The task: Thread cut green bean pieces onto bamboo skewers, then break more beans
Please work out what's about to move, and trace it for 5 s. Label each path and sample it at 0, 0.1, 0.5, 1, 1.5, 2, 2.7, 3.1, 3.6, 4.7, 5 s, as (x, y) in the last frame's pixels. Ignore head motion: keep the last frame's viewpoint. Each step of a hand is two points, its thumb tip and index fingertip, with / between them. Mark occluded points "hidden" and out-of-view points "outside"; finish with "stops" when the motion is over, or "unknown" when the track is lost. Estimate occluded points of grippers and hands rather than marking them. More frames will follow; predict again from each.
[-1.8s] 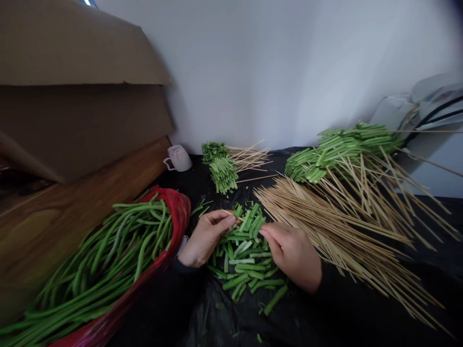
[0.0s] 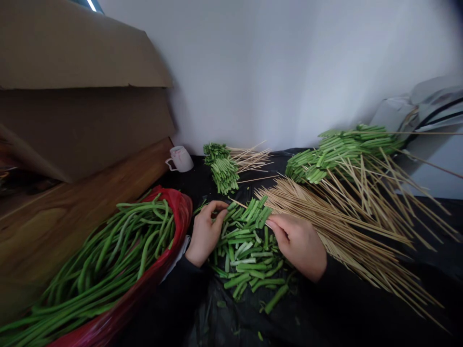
bamboo skewer threaded with bean pieces: (256, 211) (256, 212) (254, 218) (254, 219) (253, 220) (253, 221) (252, 223) (255, 213) (256, 211) (251, 218) (251, 218)
cut green bean piece: (248, 208) (249, 209) (246, 214) (246, 215) (246, 217) (246, 218) hidden hidden hidden hidden hidden
cut green bean piece: (229, 208) (227, 204) (224, 206) (225, 206) (228, 205) (229, 204) (235, 210) (245, 208) (246, 206) (241, 214) (241, 214)
left hand: (229, 211)/(231, 207) (228, 208)/(228, 202) (226, 207)/(227, 202) (226, 208)/(227, 202) (228, 210)/(227, 204) (229, 209)/(228, 206) (236, 216)/(236, 217) (237, 215)/(238, 212) (241, 236)/(242, 236) (225, 208)/(227, 206) (225, 210)/(226, 206)
right hand: (271, 222)/(268, 229) (271, 222)/(268, 229) (269, 226)/(264, 231) (268, 227)/(264, 233) (268, 229)/(263, 234) (267, 229)/(263, 235) (267, 231)/(261, 237) (271, 224)/(266, 229) (272, 222)/(268, 228) (268, 228)/(264, 233) (268, 228)/(264, 233)

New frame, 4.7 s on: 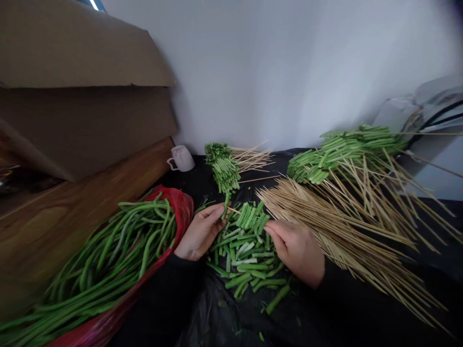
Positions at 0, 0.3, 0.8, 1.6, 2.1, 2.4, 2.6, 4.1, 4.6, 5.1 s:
bamboo skewer threaded with bean pieces: (252, 218) (252, 218) (252, 221) (251, 222) (259, 206) (257, 207) (257, 208) (250, 218) stops
cut green bean piece: (226, 206) (227, 205) (234, 207) (237, 215) (246, 202) (245, 202) (245, 203) (237, 214) stops
left hand: (226, 208)/(228, 205) (226, 209)/(227, 206) (233, 214)/(234, 211) (238, 220)/(237, 218) (241, 227)/(242, 230) (238, 233)/(235, 233) (237, 233)/(235, 235) (227, 210)/(227, 205) (228, 212)/(227, 207) (228, 212)/(227, 210)
right hand: (269, 228)/(265, 233) (269, 228)/(265, 233) (268, 230)/(264, 235) (267, 232)/(262, 236) (275, 219)/(273, 226) (275, 220)/(270, 223) (275, 221)/(269, 223) (268, 230)/(265, 235) stops

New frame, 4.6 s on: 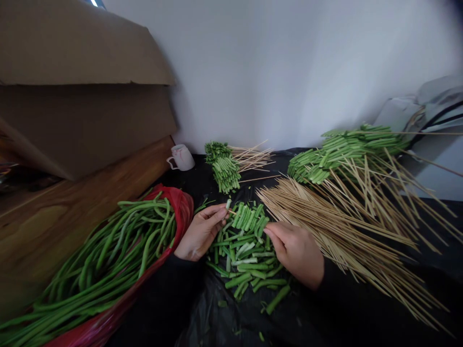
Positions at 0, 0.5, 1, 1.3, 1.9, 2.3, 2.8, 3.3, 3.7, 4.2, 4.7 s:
bamboo skewer threaded with bean pieces: (250, 219) (250, 219) (249, 220) (250, 218) (258, 206) (257, 206) (256, 208) (254, 212) (252, 213) (250, 216) (250, 217)
pale green bean piece: (227, 206) (228, 206) (232, 210) (235, 212) (244, 201) (243, 201) (242, 202) (240, 206) (238, 207) (235, 211) (236, 212)
cut green bean piece: hidden hidden hidden hidden hidden (246, 232) (228, 205) (232, 210) (225, 203) stops
left hand: (228, 211)/(227, 207) (228, 212)/(227, 209) (233, 215)/(232, 213) (236, 215)/(235, 214) (249, 228)/(250, 227) (246, 228)/(246, 230) (221, 213)/(216, 213) (230, 220)/(232, 205) (227, 208)/(227, 202) (226, 208)/(226, 202) (229, 211)/(227, 205)
right hand: (269, 230)/(265, 235) (269, 230)/(264, 236) (269, 232)/(263, 237) (269, 230)/(263, 235) (276, 220)/(270, 223) (275, 220)/(270, 224) (275, 220)/(270, 225) (273, 223)/(270, 231) (272, 225)/(267, 229) (270, 227)/(265, 232) (270, 229)/(265, 234)

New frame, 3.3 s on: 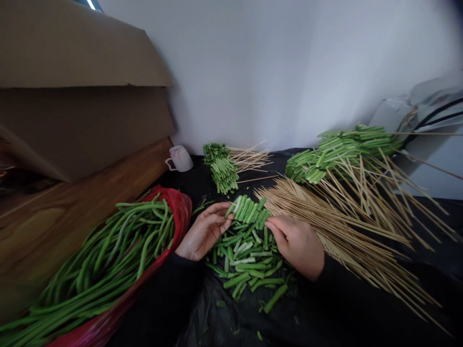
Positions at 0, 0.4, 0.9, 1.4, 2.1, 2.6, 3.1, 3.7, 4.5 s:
bamboo skewer threaded with bean pieces: (252, 212) (250, 214) (248, 217) (248, 218) (248, 217) (248, 217) (248, 217) (248, 219) (246, 221)
pale green bean piece: (237, 206) (236, 208) (233, 212) (233, 213) stops
cut green bean piece: (229, 210) (223, 204) (223, 205) (225, 205) (219, 202) (225, 205) (225, 204) (228, 206) (230, 212)
left hand: (228, 221)/(230, 206) (225, 209)/(224, 202) (224, 209)/(224, 203) (227, 212)/(225, 205) (221, 207)/(219, 201) (226, 209)/(226, 204) (226, 209)/(226, 205) (229, 212)/(227, 207) (230, 216)/(230, 212)
right hand: (270, 223)/(268, 231) (269, 225)/(264, 229) (267, 227)/(263, 232) (267, 229)/(262, 234) (267, 228)/(263, 233) (267, 228)/(262, 234) (267, 228)/(263, 234) (267, 229)/(263, 236) (265, 231)/(262, 239)

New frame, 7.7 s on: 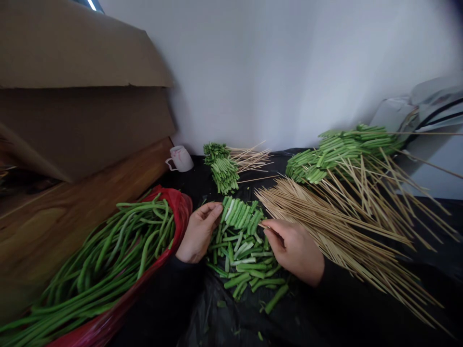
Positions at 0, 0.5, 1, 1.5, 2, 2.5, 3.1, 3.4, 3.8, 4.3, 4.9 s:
bamboo skewer threaded with bean pieces: (243, 215) (241, 214) (241, 214) (240, 196) (233, 141) (215, 141) (216, 147) stops
pale green bean piece: (230, 210) (227, 209) (228, 209) (230, 192) hidden hidden hidden hidden hidden hidden hidden
bare bamboo skewer: hidden hidden hidden (279, 236) (279, 236) (279, 236) (279, 236) (279, 236) (271, 227) (271, 228) (268, 225)
cut green bean piece: hidden hidden hidden hidden hidden hidden hidden hidden (248, 223) (249, 220) (234, 209)
left hand: (224, 207)/(223, 208) (221, 209)/(220, 208) (222, 208)/(220, 208) (210, 201)/(215, 198) (209, 201)/(214, 198) (206, 201)/(211, 198) (217, 203)/(221, 202) (236, 216)/(237, 217) (249, 230)/(250, 233) (244, 226)/(243, 229) (234, 213)/(234, 210)
right hand: (267, 230)/(261, 227) (271, 232)/(264, 238) (271, 230)/(263, 234) (275, 213)/(270, 214) (258, 142)/(255, 143) (237, 140)/(235, 142) (253, 160)/(253, 164) unknown

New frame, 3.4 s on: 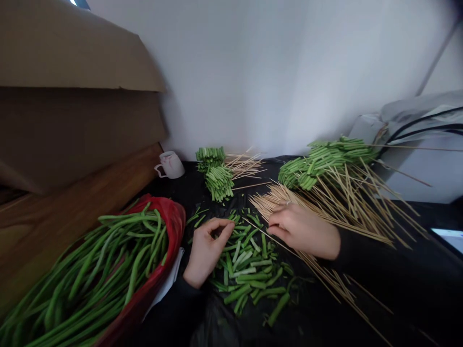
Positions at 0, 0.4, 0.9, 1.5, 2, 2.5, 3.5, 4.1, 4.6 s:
bare bamboo skewer: (278, 241) (268, 235) (269, 236) (266, 232) (265, 225) (266, 218) (257, 230) (257, 231) (257, 236)
cut green bean piece: hidden (247, 232) (247, 228) (233, 218) (229, 217) (225, 220) (231, 223) (233, 221) (241, 225)
left hand: (235, 226)/(236, 226) (249, 239)/(249, 242) (243, 235)/(242, 238) (234, 223)/(233, 219) (229, 221)/(229, 216) (226, 219)/(229, 214) (234, 224)/(232, 218) (235, 225)/(233, 225) (243, 231)/(241, 233)

